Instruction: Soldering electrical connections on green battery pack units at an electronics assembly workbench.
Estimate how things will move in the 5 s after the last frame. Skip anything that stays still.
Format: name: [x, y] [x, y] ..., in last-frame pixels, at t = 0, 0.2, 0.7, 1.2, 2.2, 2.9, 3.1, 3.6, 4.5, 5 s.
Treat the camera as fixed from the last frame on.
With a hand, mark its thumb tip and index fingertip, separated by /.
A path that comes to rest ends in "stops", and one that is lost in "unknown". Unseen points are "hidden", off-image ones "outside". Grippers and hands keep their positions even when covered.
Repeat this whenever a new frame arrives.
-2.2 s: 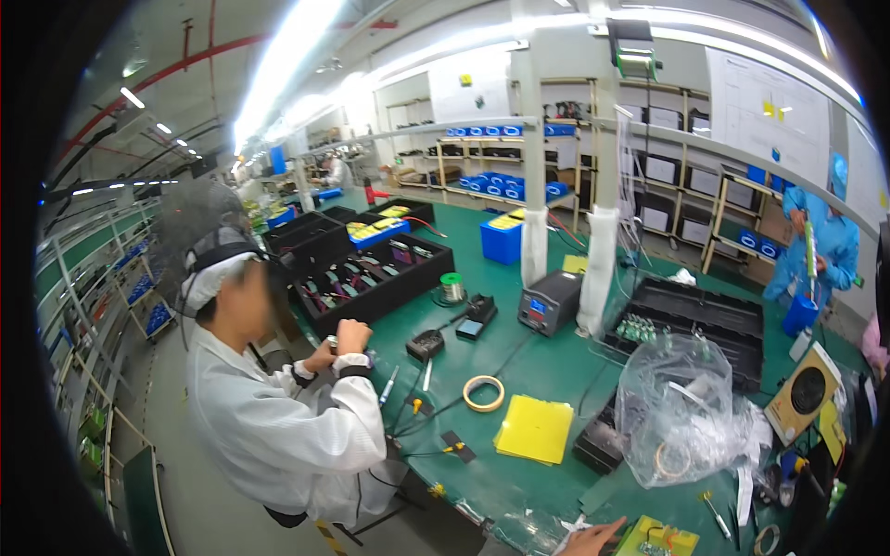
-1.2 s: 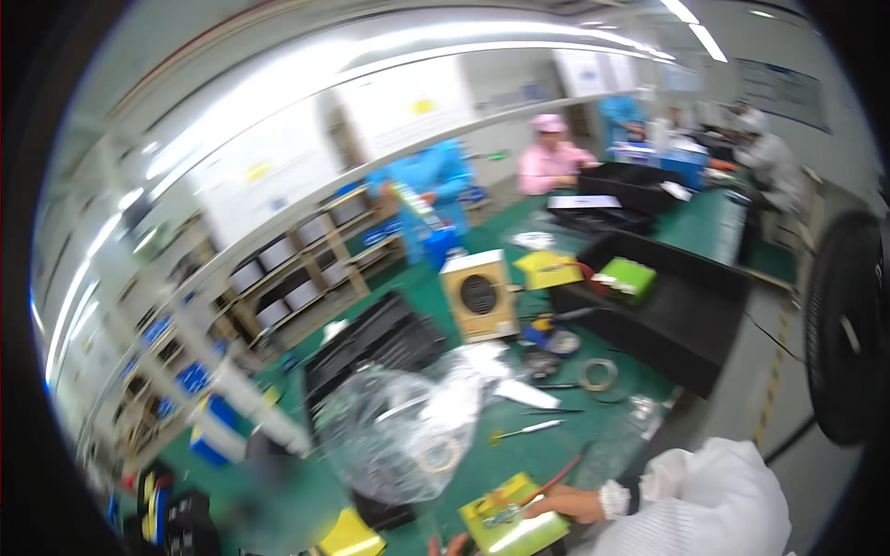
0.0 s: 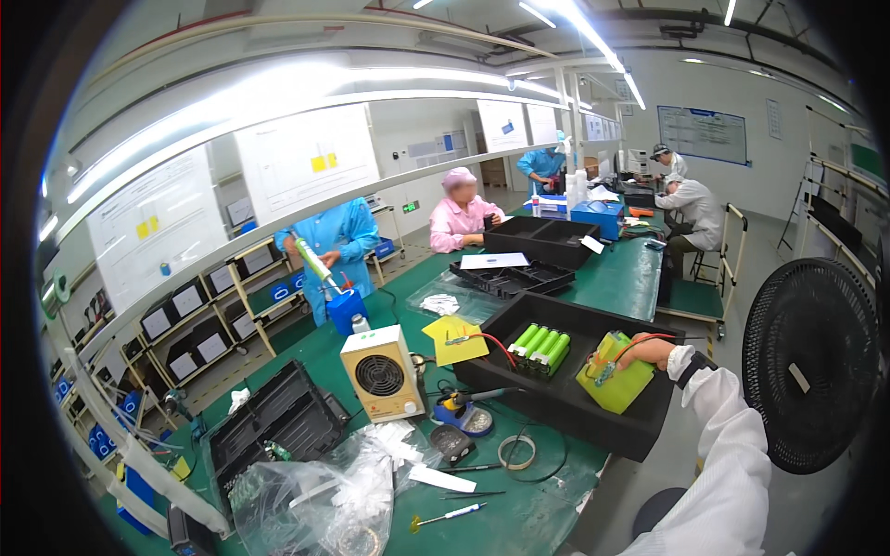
battery pack with yellow board and red wire: [616, 373] [618, 383] [621, 389] [618, 389] [610, 391] stops
right hand: [622, 366]/[619, 358] [624, 376]/[619, 373] [626, 374]/[622, 378] [626, 374]/[629, 371] unknown

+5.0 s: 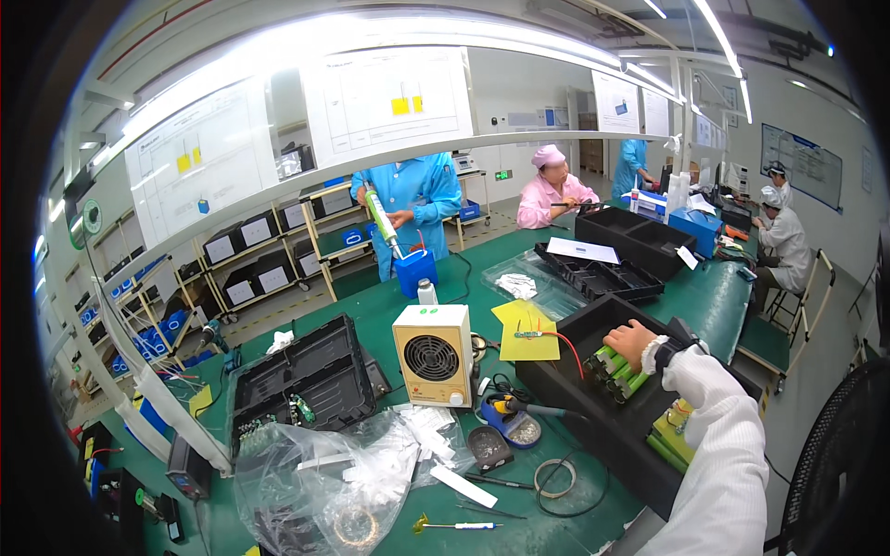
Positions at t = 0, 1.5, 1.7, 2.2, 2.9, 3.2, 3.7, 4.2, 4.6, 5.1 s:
green cell battery pack: [616, 370] hidden hidden hidden [481, 494] outside outside outside outside outside
right hand: [634, 365]/[609, 344] [530, 467]/[511, 439] [525, 471]/[513, 434] [520, 466]/[521, 414] [569, 475]/[522, 484] outside/[451, 546] outside outside/[448, 554] outside/[470, 528] [523, 543]/[515, 485]

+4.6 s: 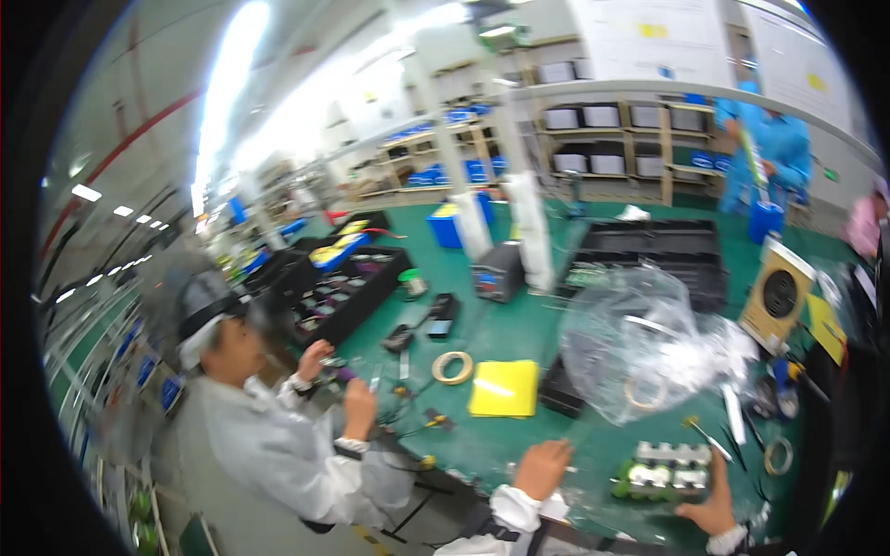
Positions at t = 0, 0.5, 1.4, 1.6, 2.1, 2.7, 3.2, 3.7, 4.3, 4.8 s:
dark green adhesive insulation strip: [578, 434] [563, 430] hidden hidden hidden hidden hidden [616, 533] [608, 534] [608, 533]
left hand: [565, 463]/[569, 451] [529, 426]/[532, 428] [621, 550]/[632, 517] [620, 553]/[633, 521] [626, 552]/[641, 523] outside/[622, 532] outside/[622, 528] [600, 554]/[612, 520] [599, 554]/[609, 516] [592, 551]/[601, 511]
right hand: [672, 518]/[716, 447] [747, 480]/[767, 434] [630, 537]/[624, 535] [631, 538]/[626, 538] [629, 542]/[622, 540] [605, 552]/[598, 549] outside/[588, 544] [603, 546]/[590, 544] [593, 549]/[587, 547] [601, 545]/[586, 541]

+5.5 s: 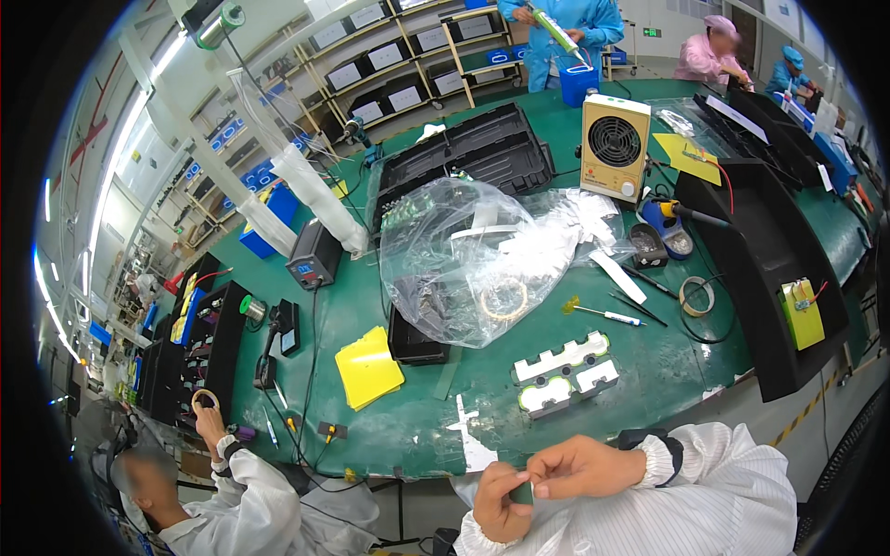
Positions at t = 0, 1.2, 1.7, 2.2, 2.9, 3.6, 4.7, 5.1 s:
dark green adhesive insulation strip: [521, 493] [484, 481] [472, 499] [506, 483] [457, 483] [407, 478] [446, 475] [461, 474]
white backing paper strip: hidden hidden [509, 500] [659, 258] [607, 252] [598, 267] [594, 267] [606, 251]
left hand: [542, 503]/[524, 469] [460, 502]/[467, 486] [438, 495]/[448, 480] [336, 512]/[368, 503] [394, 482]/[408, 480] [413, 480]/[415, 468] [430, 470]/[440, 473] [437, 471]/[433, 461]
right hand: [537, 496]/[533, 496] [534, 497]/[501, 495] [527, 502]/[511, 491] [667, 277]/[665, 290] [614, 263]/[617, 263] [611, 288]/[622, 283] [607, 283]/[616, 279] [602, 251]/[607, 257]

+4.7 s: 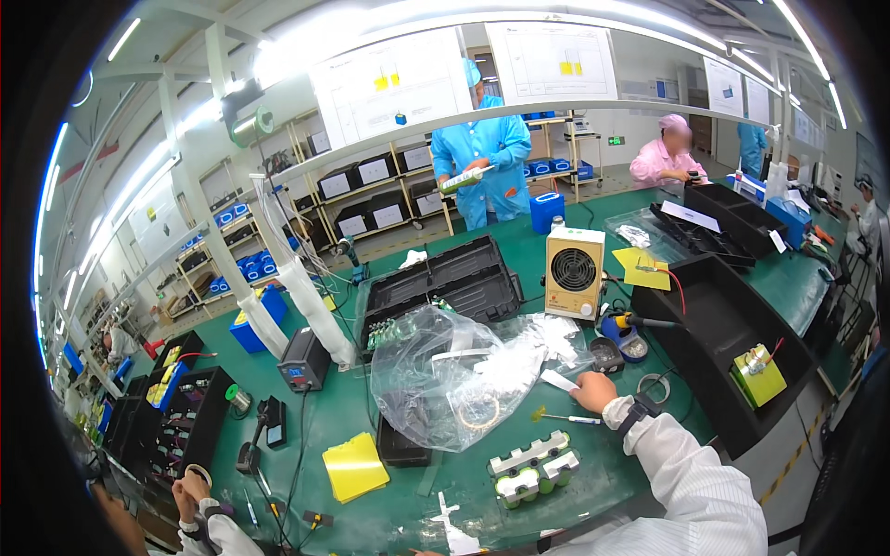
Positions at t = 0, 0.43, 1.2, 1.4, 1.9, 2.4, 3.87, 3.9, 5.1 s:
dark green adhesive insulation strip: outside [446, 555] [458, 546] [464, 543] [527, 524] [538, 502] [536, 487] stops
white backing paper strip: [559, 379] [569, 364] [564, 374] stops
left hand: [417, 553]/[426, 555] [423, 553]/[419, 546] [451, 546]/[453, 533] [454, 547]/[455, 531] [486, 543]/[477, 530] [501, 522]/[493, 512] [492, 505]/[490, 507] [492, 506]/[490, 507] [488, 501]/[481, 495]
right hand: [572, 392]/[580, 387] [566, 365]/[571, 369] [588, 381]/[588, 372] [592, 419]/[592, 419] [580, 517]/[577, 509] [579, 483]/[577, 478] [585, 464]/[581, 463] [585, 464]/[581, 463] [579, 464]/[574, 458]

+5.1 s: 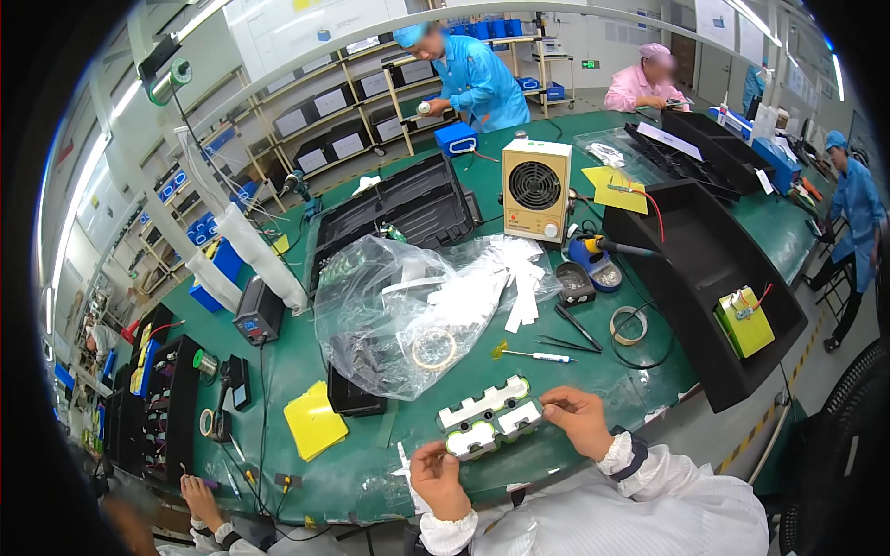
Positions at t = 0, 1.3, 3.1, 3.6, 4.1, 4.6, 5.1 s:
dark green adhesive insulation strip: [388, 424] [388, 424] [388, 424] [388, 424] [388, 424] [406, 421] hidden
left hand: [449, 453]/[440, 446] [503, 450]/[450, 436] [542, 477]/[469, 432] [488, 463]/[461, 419] [417, 451]/[391, 428] [394, 444]/[387, 434] [420, 527]/[421, 514]
right hand: [545, 411]/[540, 403] [514, 440]/[535, 399] [519, 470]/[537, 442] [536, 454]/[534, 452] [538, 470]/[537, 466] [535, 463]/[534, 457] [492, 516]/[483, 503]

